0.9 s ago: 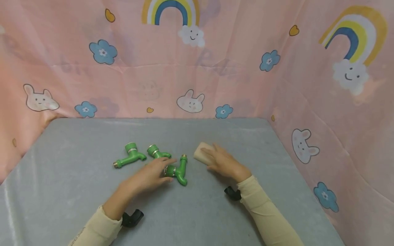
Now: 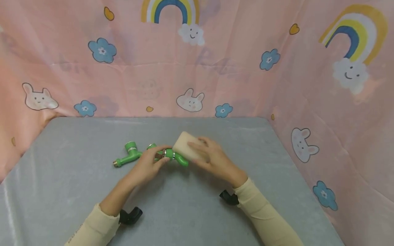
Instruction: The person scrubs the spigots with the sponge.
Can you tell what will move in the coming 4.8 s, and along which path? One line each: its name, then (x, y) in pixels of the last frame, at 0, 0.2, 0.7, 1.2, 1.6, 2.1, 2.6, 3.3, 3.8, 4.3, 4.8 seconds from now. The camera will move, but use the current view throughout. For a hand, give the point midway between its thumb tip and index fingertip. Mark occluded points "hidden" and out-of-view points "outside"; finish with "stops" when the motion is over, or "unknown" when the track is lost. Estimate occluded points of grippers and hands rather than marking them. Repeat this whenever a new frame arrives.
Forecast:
beige rectangular sponge: (190, 148) (189, 146) (203, 138) (192, 143) (203, 140) (189, 147) (200, 143) (193, 146) (195, 143) (203, 142) (192, 148)
left hand: (177, 153) (176, 151) (178, 150) (177, 147) (175, 144) (177, 146) (175, 146) (176, 148) (178, 147) (178, 150) (177, 151)
right hand: (197, 151) (197, 149) (208, 141) (199, 145) (207, 142) (195, 149) (204, 144) (199, 147) (202, 144) (206, 142) (197, 148)

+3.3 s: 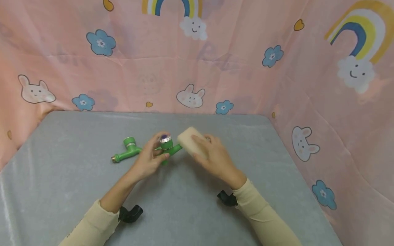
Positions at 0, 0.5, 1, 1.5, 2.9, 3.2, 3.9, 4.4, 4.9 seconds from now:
beige rectangular sponge: (193, 143) (195, 140) (203, 139) (192, 145) (204, 139) (195, 139) (191, 142) (203, 136) (190, 139)
right hand: (199, 144) (202, 141) (206, 139) (197, 145) (208, 138) (202, 139) (197, 143) (208, 137) (197, 141)

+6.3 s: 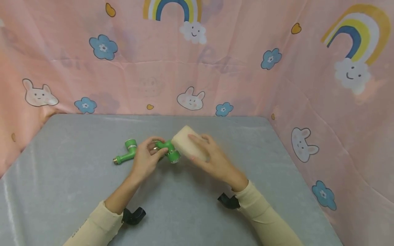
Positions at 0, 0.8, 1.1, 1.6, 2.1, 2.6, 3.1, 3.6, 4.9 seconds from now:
beige rectangular sponge: (189, 143) (185, 143) (179, 146) (195, 133) (178, 146) (192, 138) (185, 144) (190, 140) (206, 134)
green spigot with chrome cap: (170, 148) (164, 140) (162, 141) (166, 138) (162, 140) (166, 138) (165, 145) (170, 144) (173, 146)
left hand: (173, 145) (165, 140) (166, 140) (164, 138) (165, 141) (162, 141) (170, 142) (171, 142) (174, 144)
right hand: (196, 145) (193, 147) (187, 152) (199, 139) (186, 153) (197, 142) (194, 146) (196, 145) (209, 135)

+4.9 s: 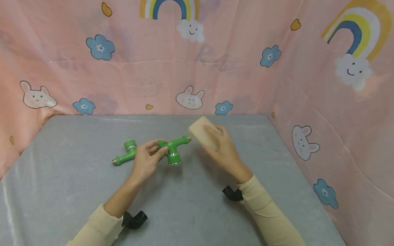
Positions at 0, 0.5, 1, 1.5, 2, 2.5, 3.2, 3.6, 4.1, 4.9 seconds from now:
beige rectangular sponge: (205, 134) (187, 143) (201, 138) (188, 143) (195, 148) (187, 140) (196, 133) (200, 133) (189, 141) (186, 148)
green spigot with chrome cap: (172, 146) (168, 149) (170, 145) (169, 145) (167, 139) (172, 148) (176, 148) (171, 146) (167, 147) (166, 149)
left hand: (174, 144) (175, 147) (177, 144) (178, 145) (167, 139) (172, 141) (175, 145) (172, 143) (175, 145) (176, 148)
right hand: (208, 135) (193, 146) (205, 139) (196, 145) (203, 146) (196, 144) (203, 138) (206, 136) (196, 146) (194, 150)

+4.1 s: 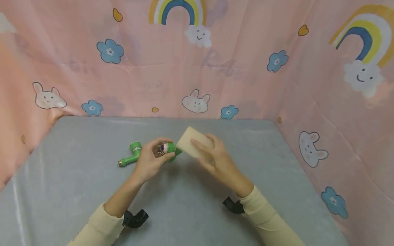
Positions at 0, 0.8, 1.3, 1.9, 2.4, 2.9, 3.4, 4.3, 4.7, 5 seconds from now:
beige rectangular sponge: (194, 144) (192, 151) (206, 148) (193, 146) (206, 136) (199, 141) (195, 139) (201, 133) (195, 139) (199, 137)
green spigot with chrome cap: (172, 150) (171, 152) (175, 150) (174, 151) (175, 149) (177, 151) (175, 151) (166, 143) (170, 144) (170, 140)
right hand: (201, 149) (199, 153) (213, 146) (201, 151) (212, 140) (207, 144) (206, 142) (209, 138) (202, 145) (205, 143)

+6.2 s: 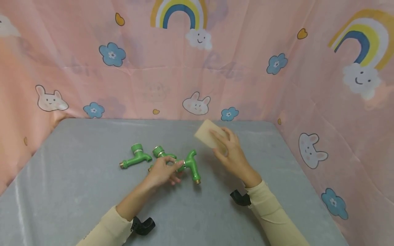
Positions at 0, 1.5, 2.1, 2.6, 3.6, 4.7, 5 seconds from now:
beige rectangular sponge: (211, 136) (210, 137) (209, 138) (209, 138) (189, 151) (199, 149) (198, 142)
green spigot with chrome cap: (190, 163) (192, 171) stops
green spigot with chrome cap: (163, 155) (163, 155) (163, 158) (158, 152) (171, 155) (175, 146) (176, 146)
left hand: (187, 162) (169, 148) (164, 165) (161, 160) (180, 157) (172, 150) (173, 149)
right hand: (217, 139) (216, 140) (216, 141) (215, 141) (197, 155) (206, 152) (206, 147)

